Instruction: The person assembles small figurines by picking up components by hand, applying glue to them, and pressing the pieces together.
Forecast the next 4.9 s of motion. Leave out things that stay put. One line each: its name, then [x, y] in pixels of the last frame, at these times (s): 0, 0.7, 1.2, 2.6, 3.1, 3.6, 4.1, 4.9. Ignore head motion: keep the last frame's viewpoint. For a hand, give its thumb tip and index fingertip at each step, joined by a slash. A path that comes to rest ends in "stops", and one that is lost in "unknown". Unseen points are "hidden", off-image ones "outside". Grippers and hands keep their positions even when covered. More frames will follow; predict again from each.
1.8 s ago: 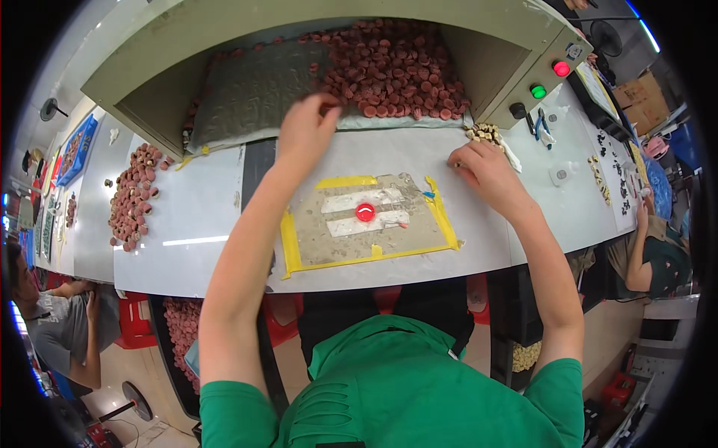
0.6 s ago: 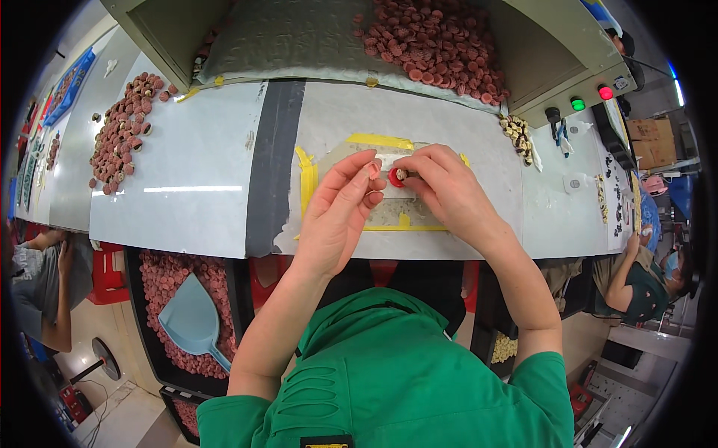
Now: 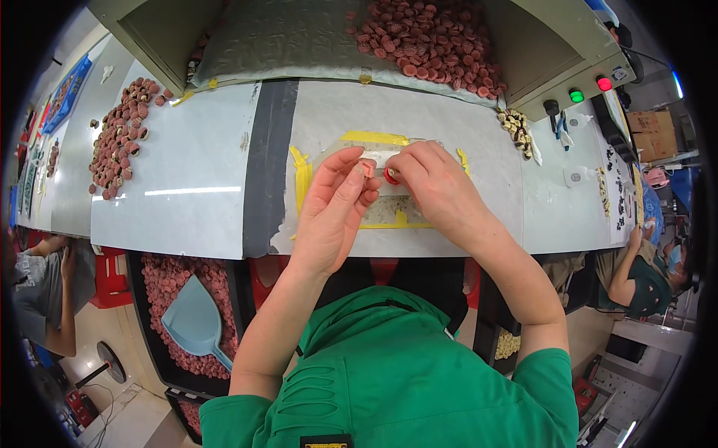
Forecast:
pink round figurine cap: [367, 169] [377, 173] [392, 190] [412, 206] [407, 203] [177, 157] hidden hidden
small cream and black figurine piece: [393, 172] [386, 172] [400, 189] [407, 202] [401, 200] [177, 157] hidden hidden
left hand: [354, 173]/[365, 152] [372, 183]/[379, 164] [384, 195]/[390, 176] [404, 188]/[410, 169] [397, 187]/[403, 167] [182, 164]/[176, 153] [331, 400]/[323, 371] [356, 50]/[357, 41]
right hand: [411, 183]/[404, 171] [401, 182]/[395, 171] [409, 197]/[407, 181] [426, 212]/[416, 195] [413, 212]/[406, 192] [460, 222]/[455, 188] [526, 207]/[521, 193] [599, 177]/[609, 179]

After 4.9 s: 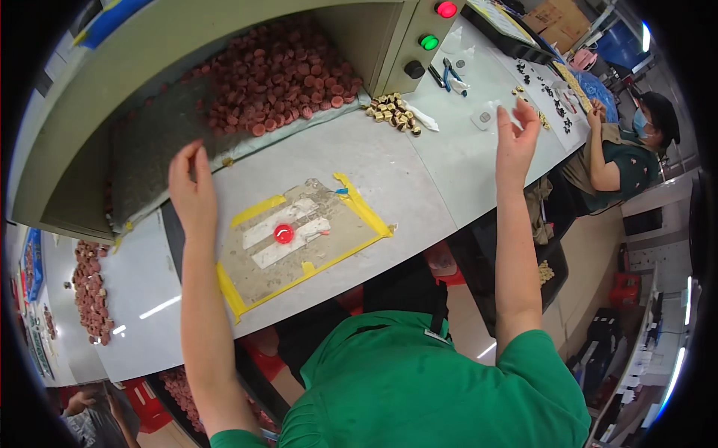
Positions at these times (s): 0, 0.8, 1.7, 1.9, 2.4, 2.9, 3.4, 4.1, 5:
clear plastic glue bottle: [485, 118] [370, 184] [336, 217] [334, 216] [429, 140] [485, 112] [477, 117] stops
pink round figurine cap: hidden hidden hidden hidden hidden hidden hidden [199, 165] [251, 255]
small cream and black figurine piece: hidden hidden hidden hidden hidden hidden hidden [370, 181] [281, 239]
left hand: [202, 152]/[201, 142] [205, 160]/[204, 146] [204, 160]/[206, 150] [208, 157]/[208, 146] [225, 161]/[215, 142] [239, 162]/[236, 142] [235, 160]/[232, 145] [202, 171]/[201, 160] [239, 262]/[248, 240]
right hand: [501, 110]/[517, 104] [369, 198]/[364, 175] [334, 234]/[335, 209] [334, 233]/[337, 208] [423, 147]/[421, 132] [486, 107]/[502, 103] [423, 149]/[422, 140] [380, 184]/[378, 176] [294, 237]/[284, 230]

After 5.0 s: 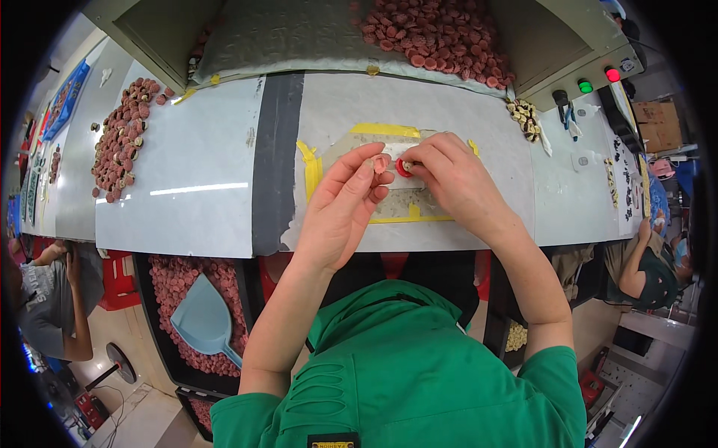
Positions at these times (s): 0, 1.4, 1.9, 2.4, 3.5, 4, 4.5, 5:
pink round figurine cap: [379, 165] [402, 186] [416, 200] [425, 201] hidden hidden hidden hidden
small cream and black figurine piece: [407, 166] [409, 187] [415, 199] [419, 198] hidden hidden hidden hidden
pink round figurine cap: hidden hidden hidden hidden hidden [353, 47] [389, 169] [379, 172]
small cream and black figurine piece: hidden hidden hidden hidden [533, 131] [503, 146] [493, 149] [494, 151]
left hand: [365, 165]/[380, 148] [396, 192]/[394, 168] [432, 191]/[416, 151] [415, 185]/[419, 164] [353, 74]/[358, 56] [366, 58]/[358, 41] [389, 174]/[389, 151] [365, 173]/[380, 150]
right hand: [421, 171]/[418, 159] [414, 203]/[418, 175] [418, 215]/[422, 192] [438, 205]/[429, 189] [535, 144]/[539, 139] [516, 158]/[512, 149] [500, 156]/[495, 136] [505, 156]/[503, 146]

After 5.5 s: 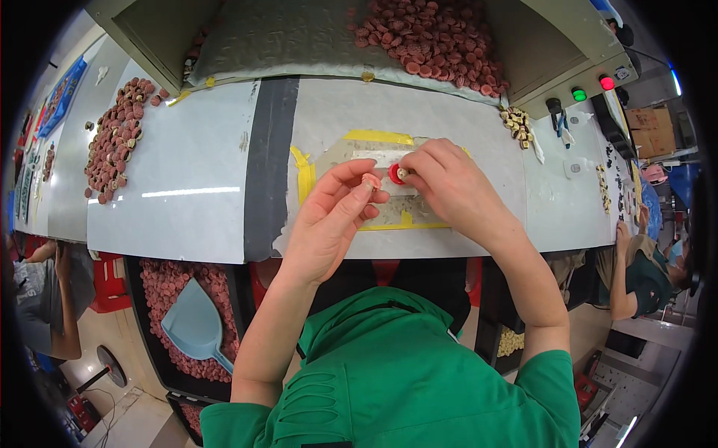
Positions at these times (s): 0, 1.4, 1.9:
pink round figurine cap: [370, 181] [393, 201] [404, 204]
small cream and black figurine piece: [402, 174] [401, 202] [410, 205]
left hand: [363, 186]/[371, 166] [383, 195]/[377, 158] [404, 203]/[390, 159]
right hand: [419, 180]/[418, 169] [400, 210]/[403, 182] [403, 221]/[401, 196]

